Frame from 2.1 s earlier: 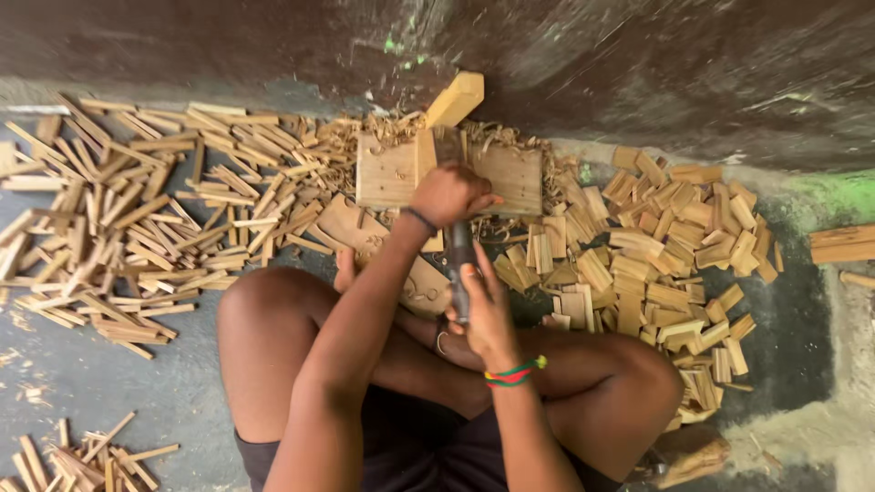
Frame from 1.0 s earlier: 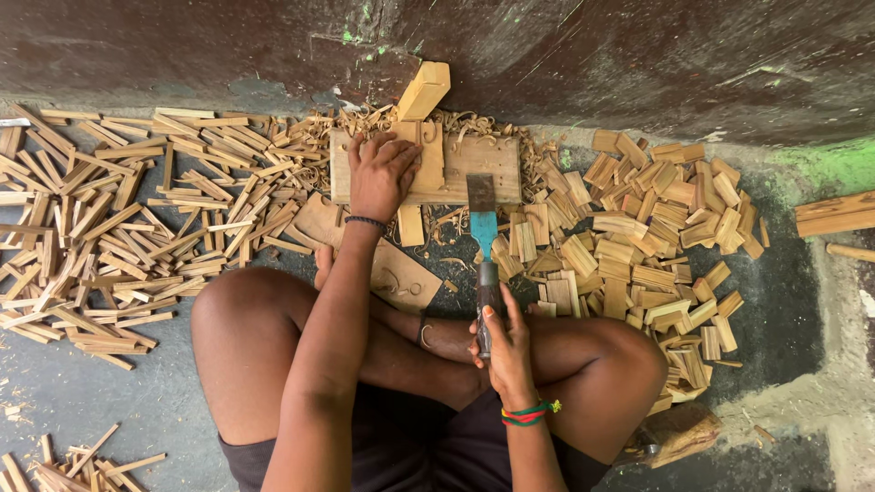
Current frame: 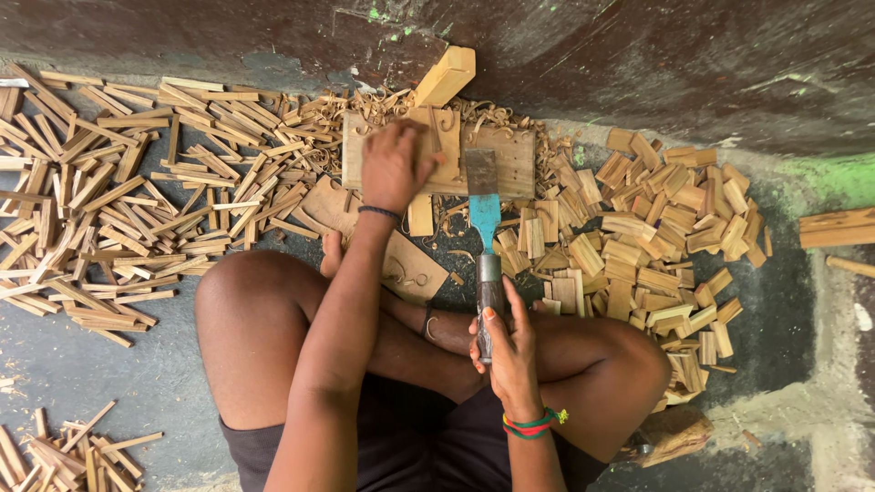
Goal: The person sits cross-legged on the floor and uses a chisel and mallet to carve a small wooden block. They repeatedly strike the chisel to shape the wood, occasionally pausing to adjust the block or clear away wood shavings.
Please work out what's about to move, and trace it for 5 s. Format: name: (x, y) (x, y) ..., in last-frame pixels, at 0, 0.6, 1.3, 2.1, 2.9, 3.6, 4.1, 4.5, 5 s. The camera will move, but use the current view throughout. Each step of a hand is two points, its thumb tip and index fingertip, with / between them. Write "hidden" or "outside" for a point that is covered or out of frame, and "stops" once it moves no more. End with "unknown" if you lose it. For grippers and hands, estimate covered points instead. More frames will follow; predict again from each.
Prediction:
wide chisel with teal blade: (488, 257) (486, 257) (473, 257) (456, 259) (456, 210) (500, 227) (476, 258) (465, 256) (461, 251)
left hand: (437, 155)/(420, 131) (426, 153)/(414, 120) (506, 221)/(483, 218) (493, 218)/(470, 216) (494, 178)/(477, 180) (549, 213)/(535, 201) (522, 233)/(506, 228) (505, 226)/(485, 227) (503, 219)/(482, 222)
right hand: (486, 312)/(502, 278) (489, 315)/(503, 279) (487, 307)/(491, 273) (453, 313)/(473, 272) (452, 260)/(470, 231) (502, 274)/(513, 244) (486, 310)/(496, 274) (474, 304)/(482, 269) (459, 300)/(477, 263)

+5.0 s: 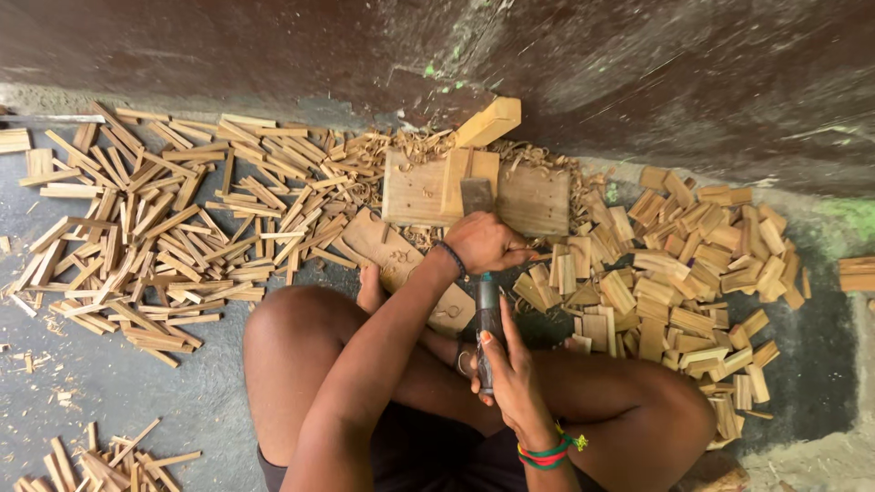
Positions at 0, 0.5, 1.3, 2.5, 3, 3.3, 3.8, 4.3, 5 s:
wide chisel with teal blade: (487, 287) (484, 267) (532, 266) (527, 287) (518, 287) (518, 289) (510, 287) (493, 285) (482, 247)
left hand: (530, 257)/(508, 258) (528, 243)/(502, 243) (494, 217)/(488, 199) (468, 187)/(454, 165) (555, 267)/(544, 248) (552, 266)/(529, 260) (539, 250)/(526, 249) (528, 255)/(507, 254) (520, 226)/(490, 221)
right hand: (484, 338)/(502, 299) (476, 317)/(496, 282) (528, 311)/(537, 286) (526, 337)/(539, 307) (533, 342)/(539, 305) (536, 343)/(540, 305) (519, 342)/(529, 299) (488, 339)/(510, 296) (472, 299)/(496, 263)

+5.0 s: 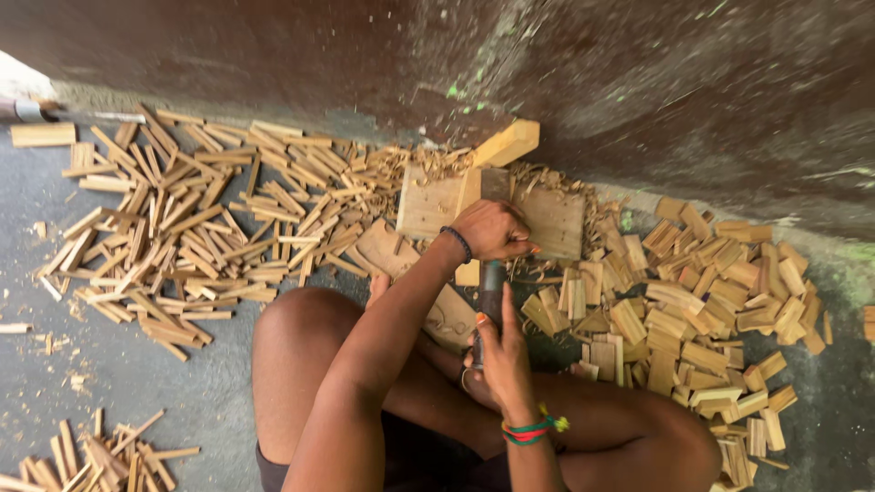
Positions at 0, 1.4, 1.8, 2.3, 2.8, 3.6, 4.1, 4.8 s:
wide chisel with teal blade: (492, 268) (535, 313) (537, 314) (541, 306) (513, 309) (501, 305) (493, 295) (525, 267)
left hand: (531, 249)/(502, 242) (488, 215)/(476, 183) (478, 204)/(471, 183) (529, 235)/(514, 198) (552, 284)/(530, 279) (540, 277)/(514, 273) (535, 268)/(507, 262) (539, 248)/(528, 238)
right hand: (479, 319)/(506, 285) (532, 361)/(545, 333) (535, 362)/(547, 334) (547, 363)/(556, 328) (530, 363)/(531, 325) (499, 358)/(513, 318) (487, 342)/(504, 305) (529, 317)/(531, 292)

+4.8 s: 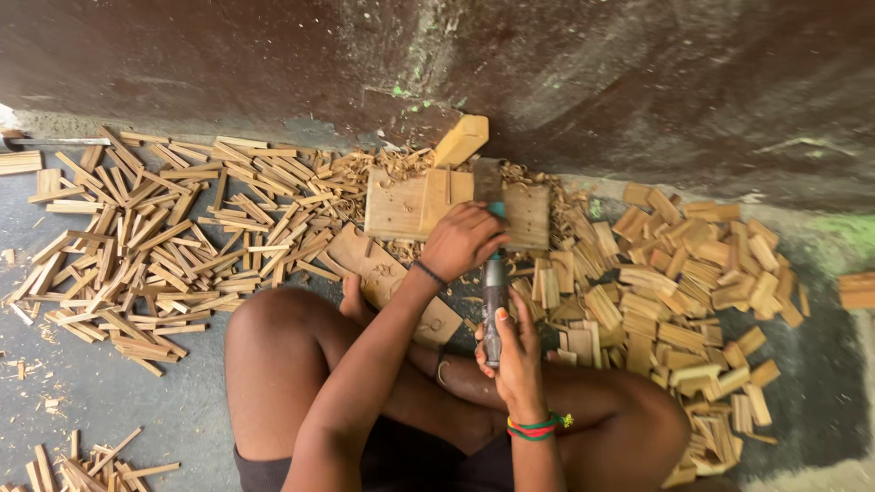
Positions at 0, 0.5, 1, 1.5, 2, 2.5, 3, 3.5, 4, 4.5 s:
wide chisel with teal blade: (495, 262) (518, 293) (517, 292) (516, 292) (512, 279) (517, 264) (517, 271) (508, 281) (522, 265) (526, 261)
thin wooden stick: (448, 186) (448, 186) (448, 186) (448, 183) (329, 224) hidden hidden hidden hidden hidden
left hand: (506, 242)/(495, 234) (450, 218)/(440, 186) (447, 212)/(434, 191) (455, 203)/(433, 183) (334, 218)/(321, 209) outside (325, 253)/(306, 224) (449, 217)/(447, 189) (446, 221)/(439, 173) (233, 197)/(223, 175)
right hand: (501, 311)/(504, 286) (502, 336)/(518, 314) (502, 334)/(514, 313) (495, 335)/(510, 315) (494, 317)/(505, 305) (498, 300)/(510, 293) (506, 306)/(507, 303) (502, 322)/(497, 319) (530, 308)/(516, 311) (513, 304)/(513, 303)

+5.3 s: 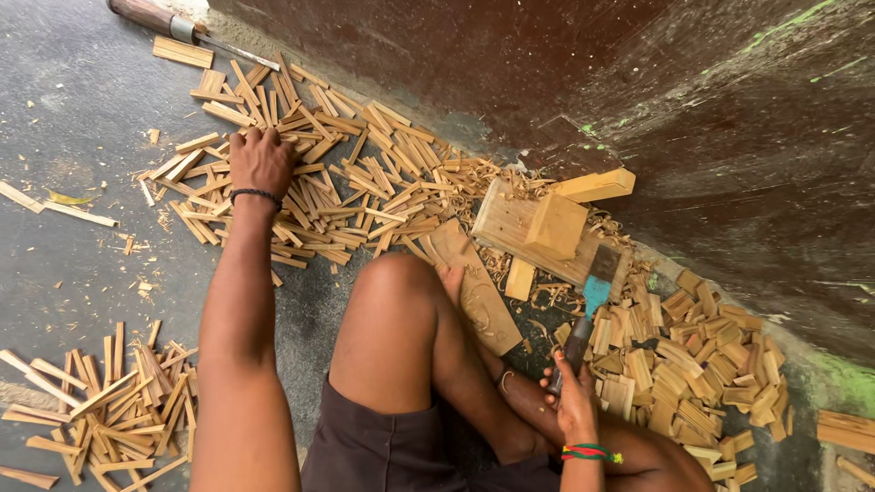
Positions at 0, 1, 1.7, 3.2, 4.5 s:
wide chisel with teal blade: (587, 320) (561, 305) (550, 314) (540, 316) (560, 337)
thin wooden stick: hidden (447, 208) (525, 242) (543, 217) (552, 218)
left hand: (301, 148)/(293, 145) (462, 218)/(458, 200) (520, 236)/(527, 235) (533, 239)/(534, 208) (581, 340)/(581, 299)
right hand: (558, 354)/(561, 356) (534, 339)/(532, 341) (522, 348)/(522, 349) (512, 358)/(515, 352) (563, 384)/(567, 358)

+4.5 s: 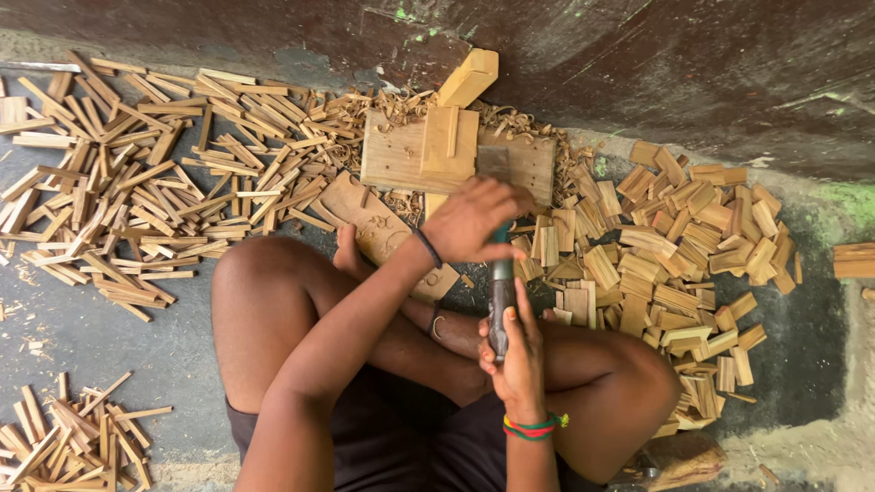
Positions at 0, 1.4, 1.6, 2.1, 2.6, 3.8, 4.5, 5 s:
wide chisel with teal blade: (502, 260) (478, 270) (477, 267) (469, 267) (462, 267) (452, 232) (490, 206) (552, 245)
left hand: (521, 257)/(514, 212) (519, 253)/(499, 246) (517, 246)/(491, 243) (512, 241)/(482, 240) (505, 243)/(479, 240) (487, 211)/(470, 209) (468, 190)/(445, 133) (454, 180)/(440, 120)
right hand: (511, 310)/(517, 279) (501, 322)/(496, 293) (500, 318)/(495, 289) (477, 318)/(483, 288) (471, 315)/(477, 288) (441, 268)/(453, 243) (497, 251)/(500, 228) (550, 296)/(559, 268)

